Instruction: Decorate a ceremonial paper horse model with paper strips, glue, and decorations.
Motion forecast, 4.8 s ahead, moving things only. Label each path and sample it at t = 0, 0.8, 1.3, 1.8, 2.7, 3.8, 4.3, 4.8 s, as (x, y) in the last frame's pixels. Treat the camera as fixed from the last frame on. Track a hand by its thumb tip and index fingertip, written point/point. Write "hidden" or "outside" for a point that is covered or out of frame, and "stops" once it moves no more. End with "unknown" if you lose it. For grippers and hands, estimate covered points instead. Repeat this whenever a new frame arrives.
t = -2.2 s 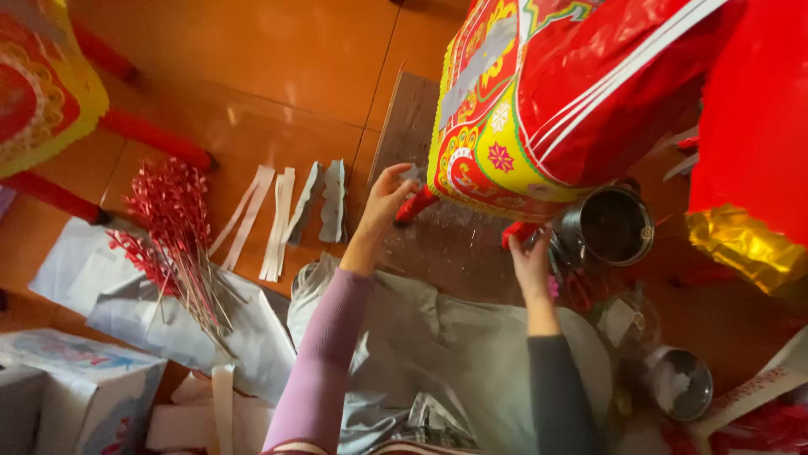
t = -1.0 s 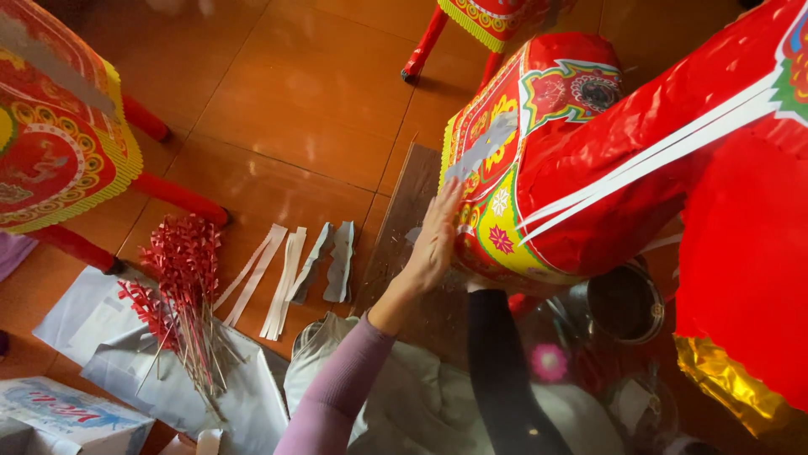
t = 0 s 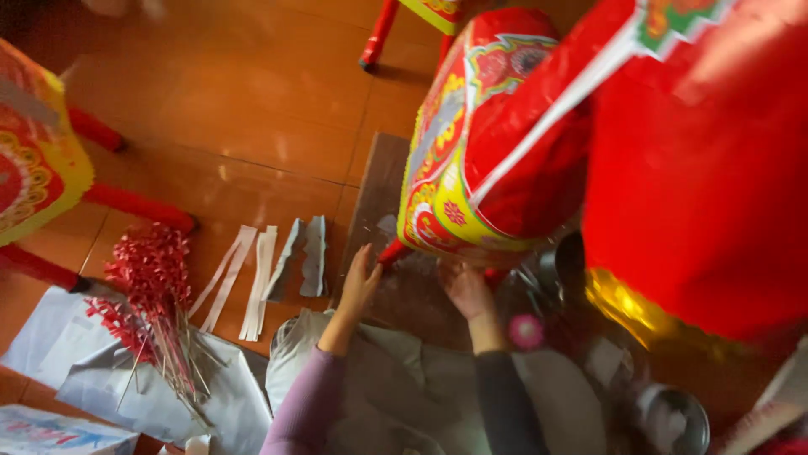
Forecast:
left hand: (381, 263)/(369, 242) (365, 331)/(360, 308) (298, 347)/(291, 339) (261, 373)/(263, 369) (245, 410)/(244, 406) (386, 343)/(391, 335) (345, 324)/(345, 320) (241, 346)/(244, 341)
right hand: (478, 254)/(459, 243) (470, 362)/(469, 346) (468, 370)/(465, 354) (467, 367)/(464, 352) outside (448, 398)/(448, 377) (454, 382)/(458, 382) (454, 380)/(453, 375)

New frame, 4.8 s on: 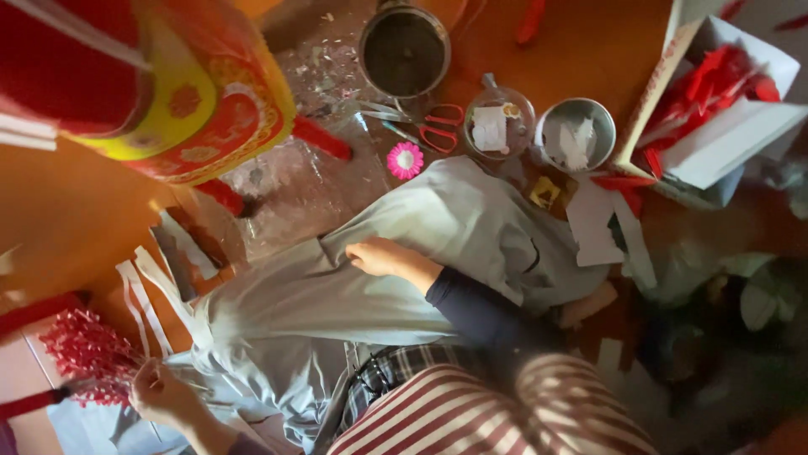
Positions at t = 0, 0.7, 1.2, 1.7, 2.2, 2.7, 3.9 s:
long yellow paper strip with white back: outside outside outside (263, 435) (276, 403) stops
left hand: (157, 364)/(155, 360) outside (225, 454)/(225, 454) (256, 433)/(257, 431) outside outside outside
right hand: (352, 263)/(352, 259) (351, 260)/(345, 249) (353, 250)/(349, 244) (354, 246)/(350, 241) (356, 242)/(353, 237) (349, 246)/(345, 240) (350, 245)/(345, 238)

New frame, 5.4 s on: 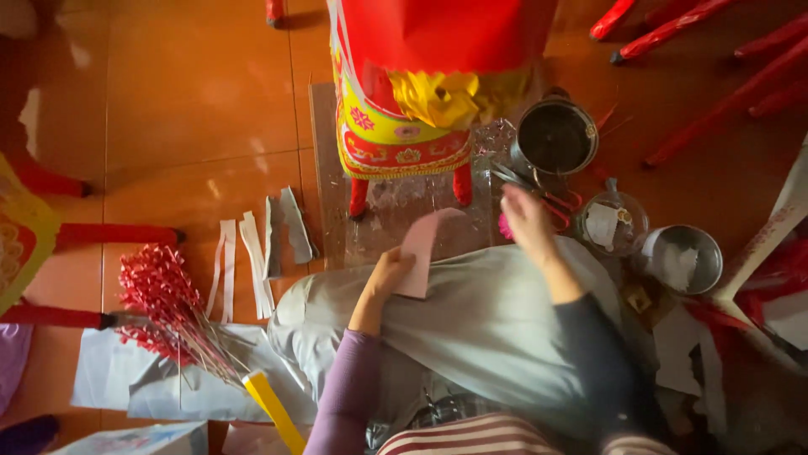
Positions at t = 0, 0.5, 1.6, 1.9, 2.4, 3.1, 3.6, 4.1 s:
red paper strip with pale pink back: (420, 250) (404, 228) (403, 233) (405, 234) (397, 226) (405, 210) (401, 213) (398, 222)
thin glue applicator stick: hidden (528, 178) (533, 187) (510, 248) (403, 203) (429, 283) (422, 206) (420, 207)
left hand: (414, 257)/(418, 255) (405, 247)/(409, 240) (408, 256)/(403, 242) (407, 258)/(407, 245) (401, 253)/(408, 245) (401, 235)/(410, 233) (396, 238)/(405, 233) (395, 243)/(406, 237)
right hand: (504, 200)/(506, 184) (538, 198)/(545, 186) (539, 201)/(539, 192) (523, 248)/(511, 244) (431, 225)/(415, 213) (458, 309)/(451, 295) (440, 226)/(431, 209) (442, 232)/(432, 214)

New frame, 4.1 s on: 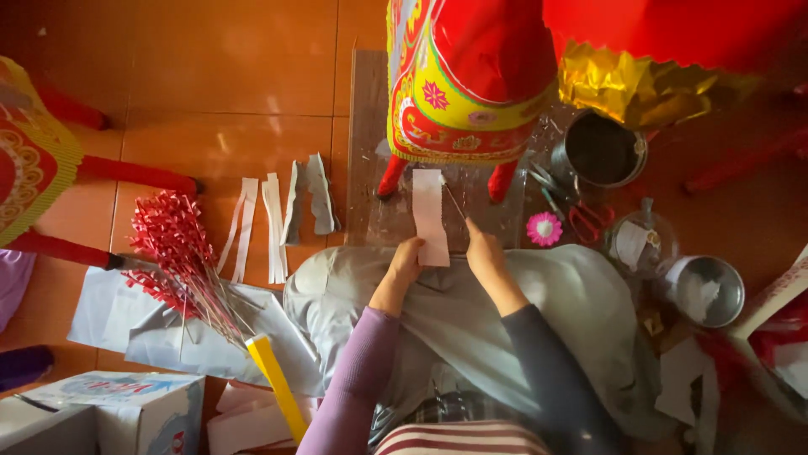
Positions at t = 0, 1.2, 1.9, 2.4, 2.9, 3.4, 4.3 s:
red paper strip with pale pink back: (431, 217) (436, 214) (438, 228) (457, 254) (434, 219) (655, 46) (601, 1)
thin glue applicator stick: (457, 206) (457, 242) (615, 198) hidden hidden hidden hidden
left hand: (424, 238)/(436, 234) (432, 244)/(438, 236) (429, 244)/(441, 244) (432, 254)/(453, 260) (414, 242)/(423, 195) (454, 95)/(459, 63) (472, 12)/(497, 23)
right hand: (476, 236)/(468, 215) (476, 269)/(470, 251) (631, 225)/(635, 220) (474, 260)/(469, 249) (547, 249)/(549, 248) outside (712, 43)/(685, 20)

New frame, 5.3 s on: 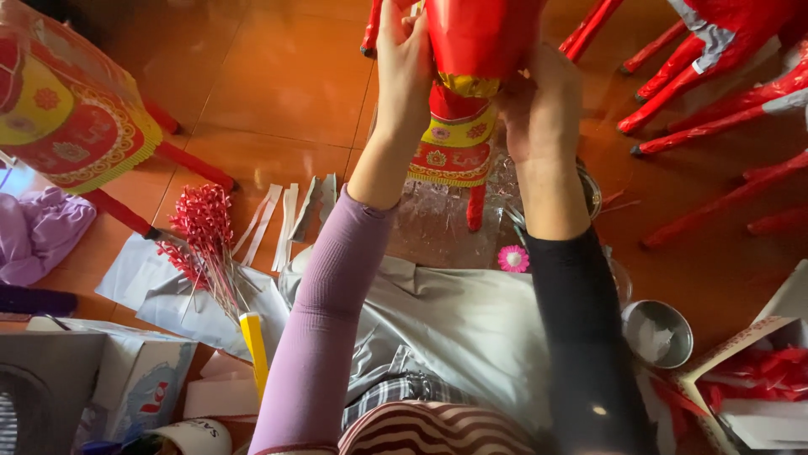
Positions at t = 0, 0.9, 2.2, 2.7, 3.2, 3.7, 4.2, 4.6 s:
red paper strip with pale pink back: (482, 35) (477, 36) (466, 18) (474, 44) (479, 42) (476, 45) (493, 41) (489, 40)
left hand: (427, 7)/outside (427, 8)/(431, 0) (428, 15)/outside (440, 22)/(448, 4) (446, 32)/(452, 12) (449, 34)/(472, 12) (400, 30)/outside (425, 36)/(457, 20)
right hand: (539, 44)/(520, 50) (517, 31)/(502, 32) (495, 22)/(476, 23) (494, 63)/(491, 36) (578, 29)/(524, 2) (562, 38)/(516, 13) (579, 32)/outside (548, 52)/outside

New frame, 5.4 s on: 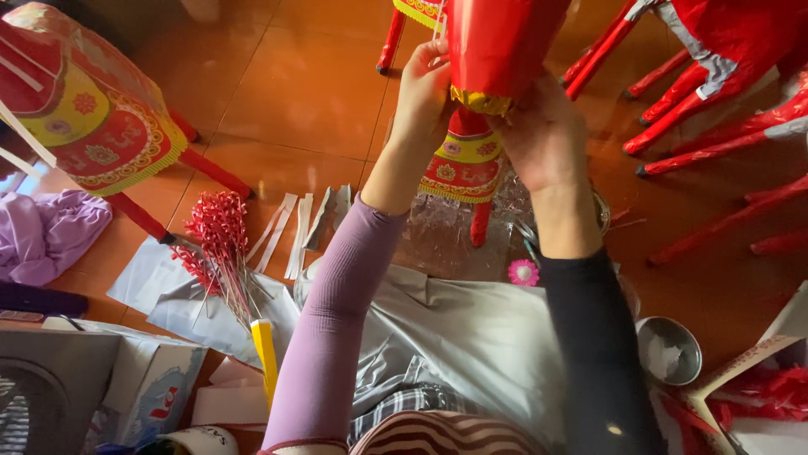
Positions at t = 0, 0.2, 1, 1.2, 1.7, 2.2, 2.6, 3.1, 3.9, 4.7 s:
left hand: (457, 57)/(453, 42) (459, 55)/(456, 42) (456, 56)/(456, 45) (457, 56)/(459, 43) (463, 57)/(464, 40) (468, 76)/(490, 62) (477, 85)/(503, 77) (459, 92)/(470, 73) (416, 72)/(464, 40) (427, 57)/(461, 26)
right hand: (539, 74)/(522, 49) (485, 95)/(484, 69) (454, 123)/(457, 107) (455, 126)/(455, 95) (536, 107)/(525, 70) (544, 114)/(540, 75) (548, 113)/(543, 71) (539, 107)/(543, 75) (507, 115)/(524, 106) (510, 114)/(525, 109)

